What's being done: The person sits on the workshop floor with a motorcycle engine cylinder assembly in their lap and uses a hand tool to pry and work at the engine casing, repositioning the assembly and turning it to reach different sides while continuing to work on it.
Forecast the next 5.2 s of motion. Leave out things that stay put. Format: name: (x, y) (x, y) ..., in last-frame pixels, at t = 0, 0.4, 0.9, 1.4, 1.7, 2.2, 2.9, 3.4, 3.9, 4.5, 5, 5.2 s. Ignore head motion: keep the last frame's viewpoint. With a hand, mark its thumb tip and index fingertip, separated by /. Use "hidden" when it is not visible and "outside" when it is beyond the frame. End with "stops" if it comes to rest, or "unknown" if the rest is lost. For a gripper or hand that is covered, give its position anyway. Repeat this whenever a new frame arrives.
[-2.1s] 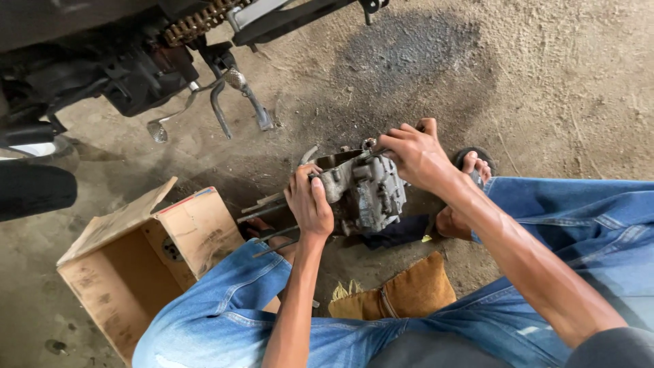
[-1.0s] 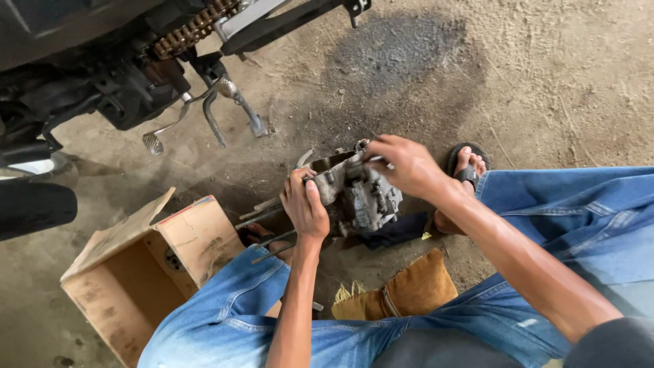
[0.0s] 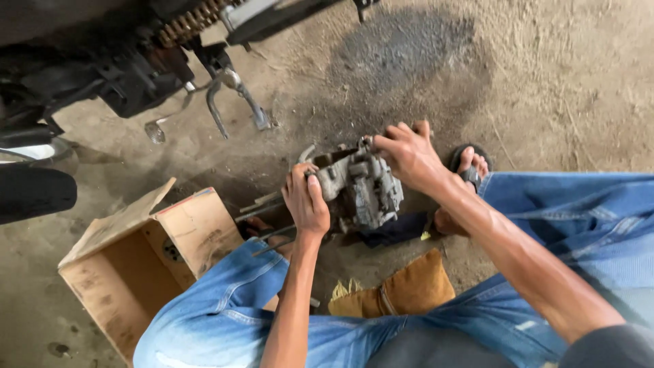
slim metal hand tool: (375, 149) (364, 158) (364, 158) (408, 140) (392, 170) (377, 175) (378, 165) (367, 173) (367, 174) (375, 160) (383, 155) (380, 158)
right hand: (383, 154)/(377, 150) (374, 162)/(370, 157) (371, 161)/(368, 158) (407, 144)/(406, 129) (394, 180)/(387, 153) (375, 181)/(379, 172) (375, 171)/(378, 160) (373, 184)/(374, 176) (370, 183)/(371, 169) (379, 166)/(377, 152) (388, 160)/(394, 149) (381, 164)/(382, 149)

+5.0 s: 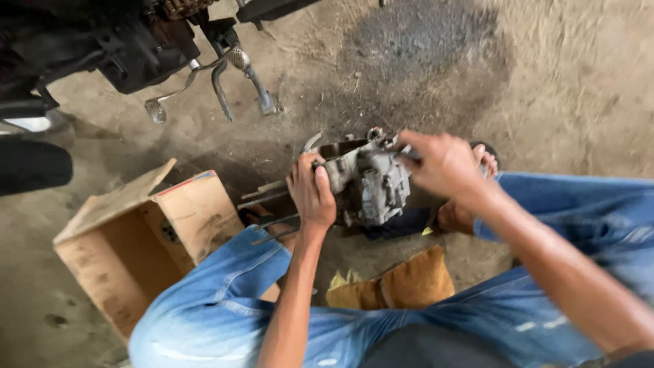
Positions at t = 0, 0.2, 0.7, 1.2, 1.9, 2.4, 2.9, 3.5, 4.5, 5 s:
slim metal hand tool: (394, 153) (392, 157) (402, 172) (364, 191) (370, 187) (363, 187) (362, 187) (363, 194) (361, 188) (365, 181)
right hand: (399, 159)/(406, 148) (392, 163)/(393, 148) (403, 180)/(398, 160) (365, 202)/(361, 177) (365, 190)/(362, 177) (371, 196)/(368, 175) (368, 195)/(367, 176) (366, 202)/(367, 186) (366, 196)/(365, 180) (367, 186)/(365, 163)

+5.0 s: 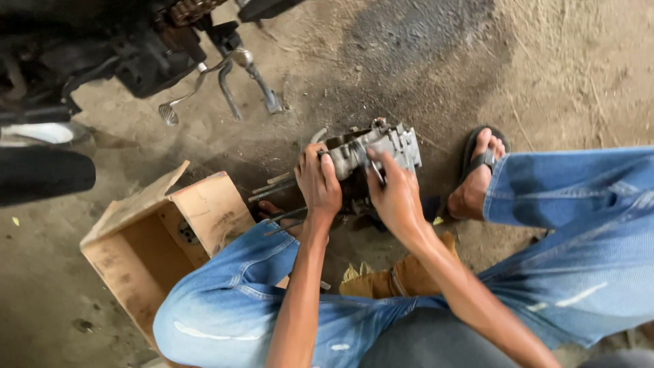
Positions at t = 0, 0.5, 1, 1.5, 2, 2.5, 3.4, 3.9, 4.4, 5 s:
slim metal hand tool: (372, 167) (373, 160) (372, 163) (371, 161) (365, 158) (378, 168) (373, 176) (372, 186) (370, 182) (373, 189)
right hand: (374, 172)/(372, 149) (375, 166)/(373, 146) (376, 170)/(374, 151) (370, 165)/(374, 154) (364, 160)/(363, 146) (376, 172)/(377, 154) (376, 184)/(377, 166) (373, 192)/(376, 174) stops

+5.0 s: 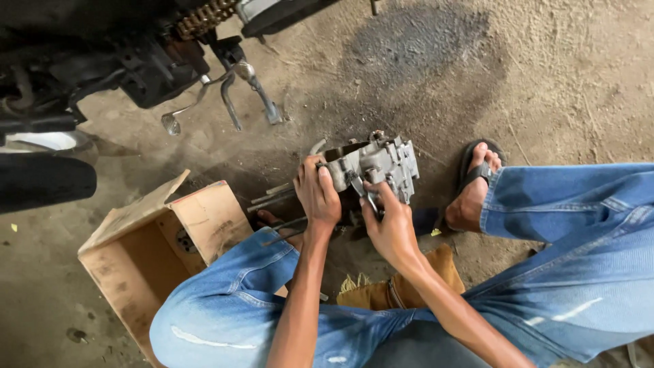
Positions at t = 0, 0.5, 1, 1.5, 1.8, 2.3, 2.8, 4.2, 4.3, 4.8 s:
slim metal hand tool: (369, 198) (368, 199) (367, 180) (367, 171) (378, 208) (374, 185) (372, 187) (368, 189) (369, 201) (365, 180)
left hand: (320, 166)/(320, 155) (320, 165)/(321, 155) (320, 167)/(321, 157) (323, 167)/(322, 156) (323, 166)/(322, 156) (359, 183)/(322, 157) (355, 186)/(323, 157) (365, 191)/(323, 153) (361, 189)/(322, 151) (360, 190)/(324, 154)
right hand: (365, 201)/(369, 182) (365, 203)/(367, 182) (366, 184)/(364, 164) (366, 177)/(366, 159) (378, 219)/(377, 198) (377, 193)/(375, 171) (378, 194)/(377, 175) (374, 197)/(374, 184) (375, 210)/(372, 193) (363, 186)/(363, 167)

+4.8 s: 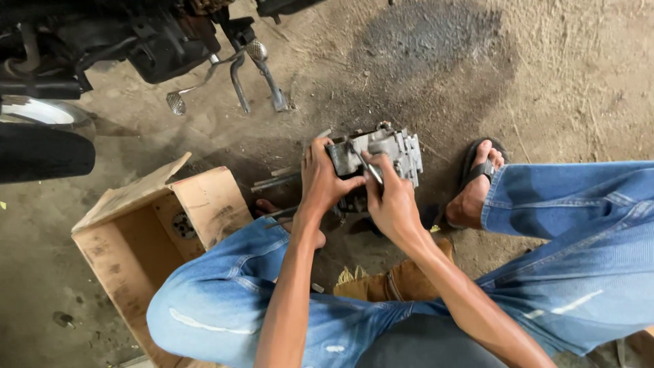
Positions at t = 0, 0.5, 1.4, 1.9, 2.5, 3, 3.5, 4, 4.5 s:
right hand: (369, 176)/(370, 156) (366, 174)/(367, 151) (365, 171)/(366, 153) (371, 177)/(373, 154) (373, 184)/(373, 164) (372, 182)/(373, 165) (372, 175)/(373, 156) (374, 187)/(371, 164) (381, 183)/(380, 160)

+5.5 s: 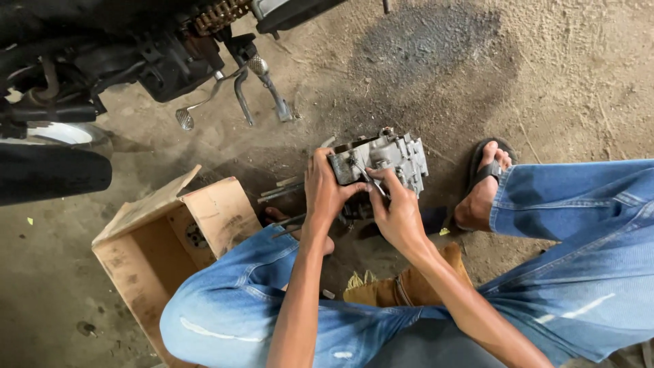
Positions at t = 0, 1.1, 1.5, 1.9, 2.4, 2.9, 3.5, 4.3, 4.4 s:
slim metal hand tool: (374, 184) (374, 178) (364, 171) (365, 188) (361, 179) (366, 181) (365, 178) (363, 182) (367, 185)
left hand: (367, 185)/(330, 152) (349, 177)/(343, 151) (330, 156)/(337, 151) stops
right hand: (370, 189)/(372, 173) (381, 190)/(383, 171) (367, 179)/(366, 159) (367, 192)/(367, 175) (363, 189)/(363, 165) (369, 189)/(370, 167) stops

